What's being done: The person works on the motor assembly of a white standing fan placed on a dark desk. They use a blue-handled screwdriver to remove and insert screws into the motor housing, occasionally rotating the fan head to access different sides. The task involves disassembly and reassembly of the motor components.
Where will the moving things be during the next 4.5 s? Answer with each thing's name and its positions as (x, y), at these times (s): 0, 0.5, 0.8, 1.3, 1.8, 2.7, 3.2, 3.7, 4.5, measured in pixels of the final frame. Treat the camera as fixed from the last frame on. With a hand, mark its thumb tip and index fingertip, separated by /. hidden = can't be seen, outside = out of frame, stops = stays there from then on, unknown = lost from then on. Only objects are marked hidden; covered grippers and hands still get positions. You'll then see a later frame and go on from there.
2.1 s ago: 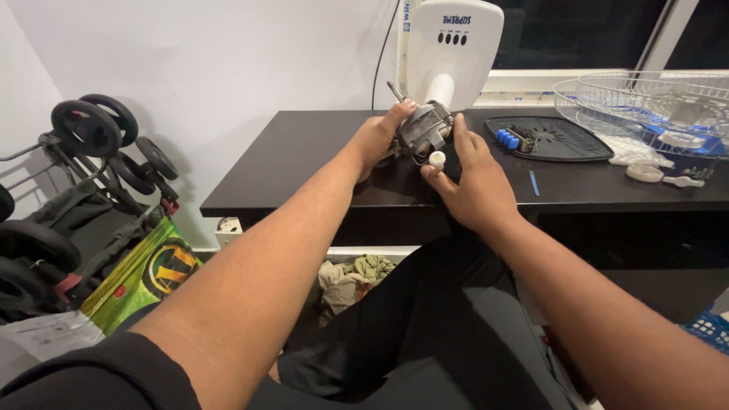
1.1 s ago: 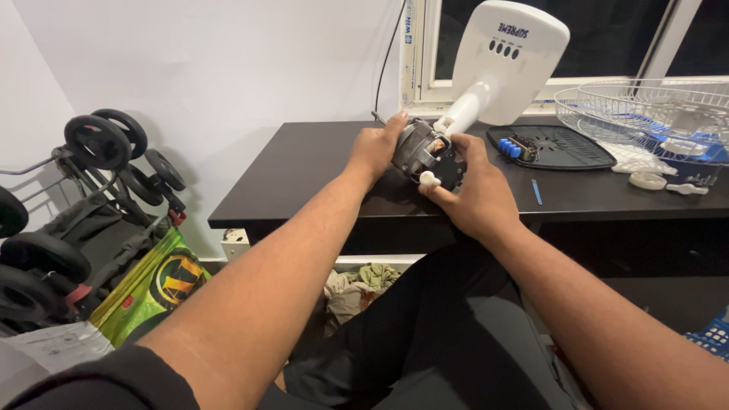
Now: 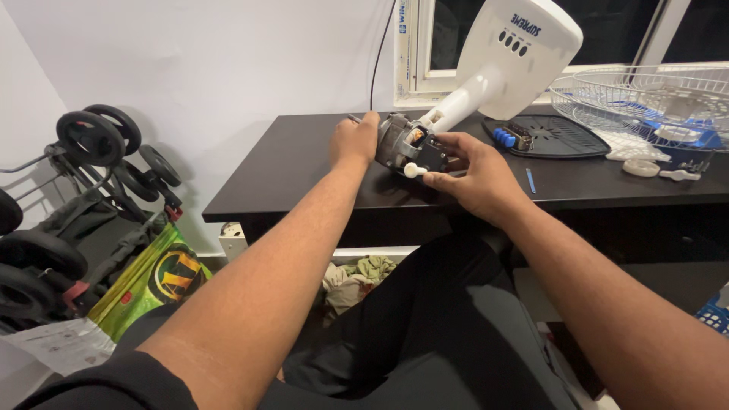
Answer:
white fan with exposed motor: (467, 98) (466, 99) (471, 101) (479, 107) (481, 106) (485, 104) (490, 106) stops
small blue-handled screwdriver: (531, 181) (531, 181) (531, 181) (531, 181) (531, 181) (430, 135) (425, 148) stops
left hand: (373, 115)/(359, 129) (395, 106)/(380, 123) (379, 108)/(383, 136) (367, 114)/(368, 138) (362, 116)/(377, 119) (382, 117)/(375, 123) (383, 121)/(374, 124) stops
right hand: (426, 178)/(434, 137) (419, 184)/(426, 136) (422, 192)/(427, 133) (470, 199)/(469, 186) (521, 217)/(522, 190) (446, 137)/(438, 138) (435, 151)/(431, 162) (444, 141)/(438, 150) (442, 145)/(433, 148)

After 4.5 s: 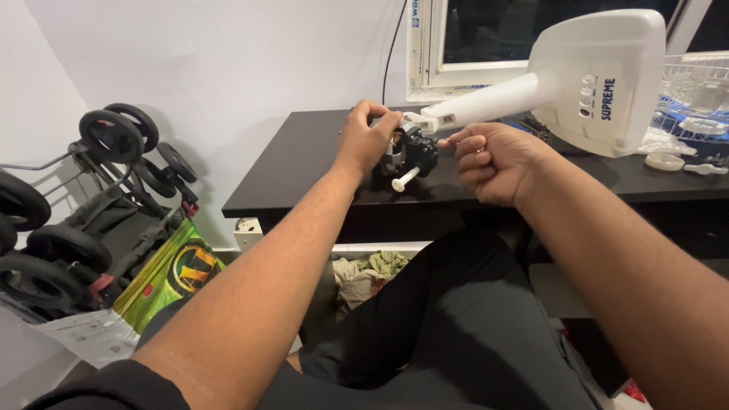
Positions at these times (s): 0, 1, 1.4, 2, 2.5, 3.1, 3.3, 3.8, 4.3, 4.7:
left hand: (397, 116)/(389, 120) (398, 117)/(407, 118) stops
right hand: (455, 138)/(446, 141) (453, 133)/(439, 133) (447, 131)/(441, 138) (441, 131)/(439, 140) (444, 127)/(440, 142) (438, 137)/(430, 148) stops

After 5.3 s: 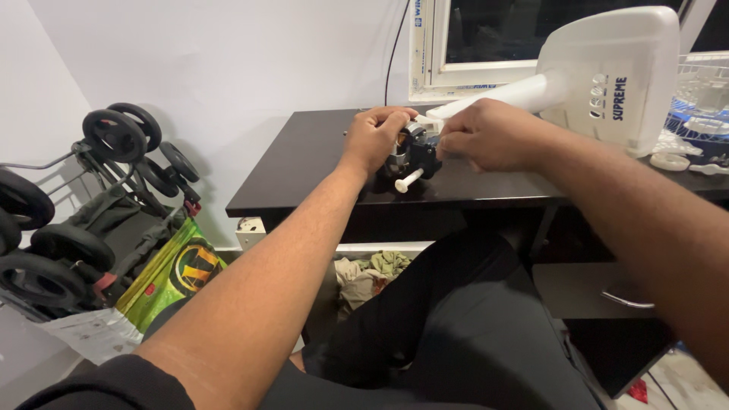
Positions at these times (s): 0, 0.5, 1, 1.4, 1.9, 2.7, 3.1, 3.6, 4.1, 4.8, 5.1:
white fan with exposed motor: (516, 93) (517, 93) (515, 96) (518, 93) (515, 96) (479, 99) (464, 103) (452, 101) (445, 98) (448, 97) (451, 95)
small blue-handled screwdriver: (436, 145) (435, 144) (433, 142) (436, 143) (444, 146) (461, 160) (474, 159) (480, 159) (483, 156) (489, 163) (489, 164)
left hand: (403, 116)/(416, 118) (403, 116)/(415, 118) (403, 117)/(415, 120) (404, 119)/(416, 122) (408, 118)/(415, 120) (423, 118)/(424, 128) (445, 121)/(422, 127) (447, 120)/(415, 137) (459, 127)/(443, 120) (458, 166)/(471, 155) (461, 168)/(464, 162)
right hand: (443, 145)/(445, 160) (442, 148)/(444, 161) (443, 145)/(450, 151) (443, 150)/(463, 154) (454, 148)/(460, 161) (472, 170)/(458, 185) (479, 167)/(476, 183) (482, 166)/(485, 181) (488, 164)/(492, 175) (497, 172)/(494, 184) (500, 173)/(495, 182)

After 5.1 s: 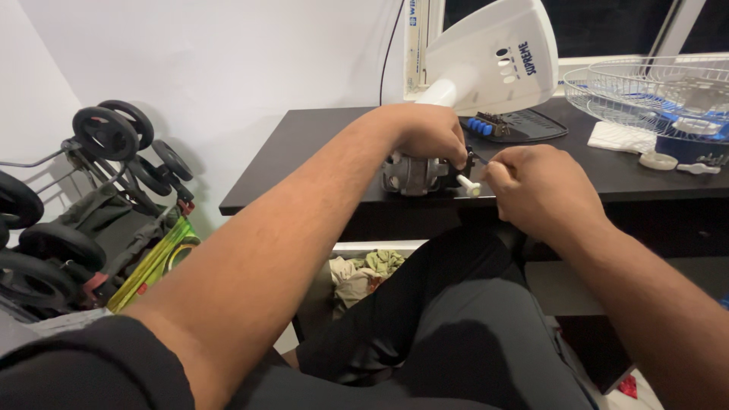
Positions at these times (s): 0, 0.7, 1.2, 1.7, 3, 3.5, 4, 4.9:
white fan with exposed motor: (443, 92) (441, 90) (432, 92) (427, 92) (422, 90) stops
left hand: (454, 165)/(457, 160) (455, 169)/(454, 162) (454, 168)/(450, 164) (453, 165)/(444, 159) stops
right hand: (492, 169)/(488, 179) (493, 166)/(477, 183) (490, 166)/(492, 182) (483, 163)/(491, 176) (491, 159)/(489, 155) (485, 152)/(486, 144) (473, 161)/(484, 159) (480, 153)/(482, 167)

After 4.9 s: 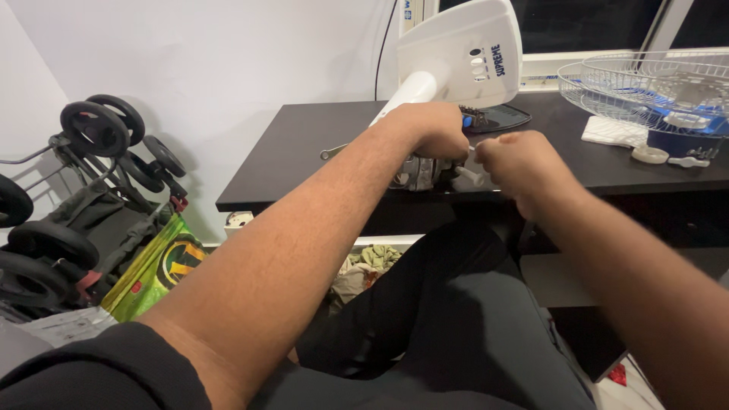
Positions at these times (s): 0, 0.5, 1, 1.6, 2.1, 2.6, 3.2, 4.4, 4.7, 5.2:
right hand: (480, 148)/(482, 162) (489, 143)/(485, 156) (498, 148)/(483, 151) (485, 154)/(487, 176) (495, 147)/(483, 159) (482, 148)/(478, 161) (488, 144)/(491, 146) (486, 143)/(484, 148) (485, 148)/(486, 142) (487, 150)/(482, 162)

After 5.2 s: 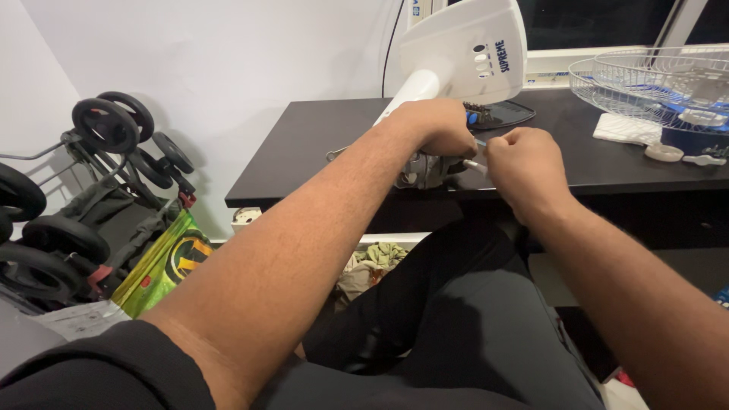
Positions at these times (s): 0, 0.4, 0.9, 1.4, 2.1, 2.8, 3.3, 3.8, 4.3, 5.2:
right hand: (495, 148)/(490, 160) (495, 142)/(498, 147) (495, 143)/(492, 146) (490, 144)/(491, 143) (494, 140)/(483, 140) (488, 143)/(486, 151) (486, 140)/(483, 147) (482, 137)/(481, 149) (484, 142)/(489, 145) (486, 140)/(490, 143)

